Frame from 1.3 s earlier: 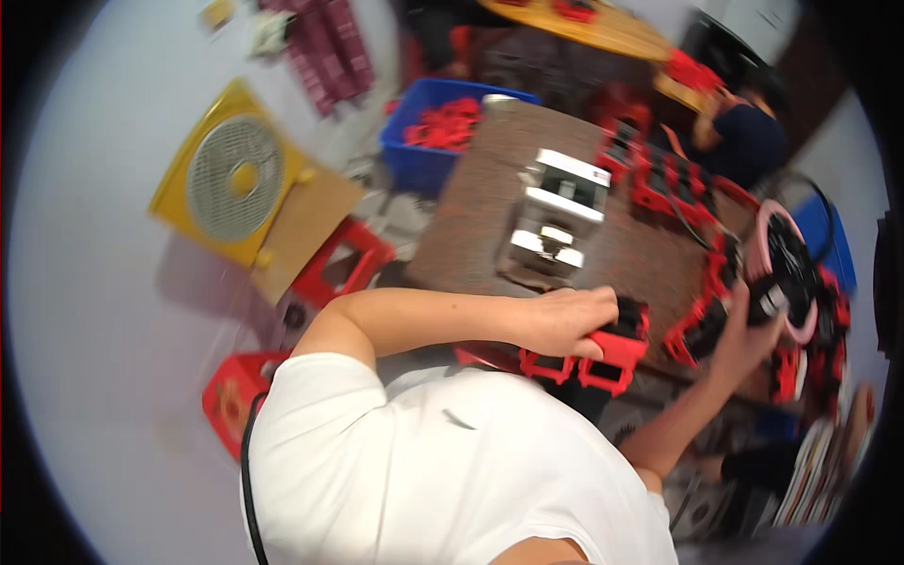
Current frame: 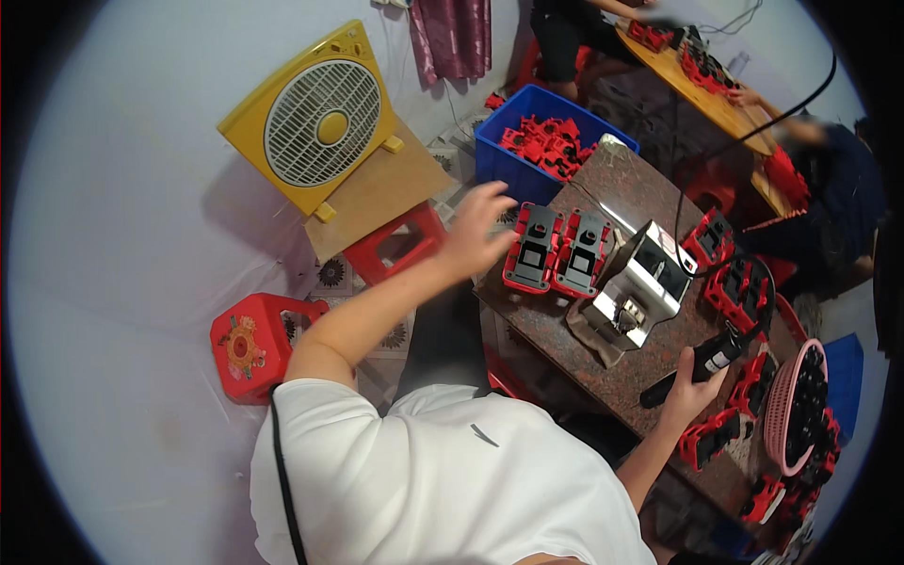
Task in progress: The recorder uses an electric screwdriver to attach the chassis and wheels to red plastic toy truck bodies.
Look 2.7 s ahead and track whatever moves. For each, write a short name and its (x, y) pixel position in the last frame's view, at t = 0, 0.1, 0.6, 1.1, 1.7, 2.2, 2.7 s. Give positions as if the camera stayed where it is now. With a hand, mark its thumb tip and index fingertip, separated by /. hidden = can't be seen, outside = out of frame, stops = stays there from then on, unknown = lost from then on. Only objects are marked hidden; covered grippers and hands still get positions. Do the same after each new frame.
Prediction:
black electric screwdriver: (696, 367) (696, 363) (698, 361) (690, 355) (685, 348) (701, 356) (694, 361)
left hand: (507, 235)/(507, 202) (444, 196)/(438, 169) (238, 123)/(210, 146) (229, 116)/(221, 128) (239, 120)/(232, 130) (245, 118)/(241, 124) (202, 133)/(199, 118)
right hand: (690, 348)/(713, 341) (691, 344)/(711, 338) (696, 338)/(712, 335) (682, 334)/(703, 327) (679, 323)/(700, 315) (707, 328)/(718, 325) (685, 333)/(702, 334)

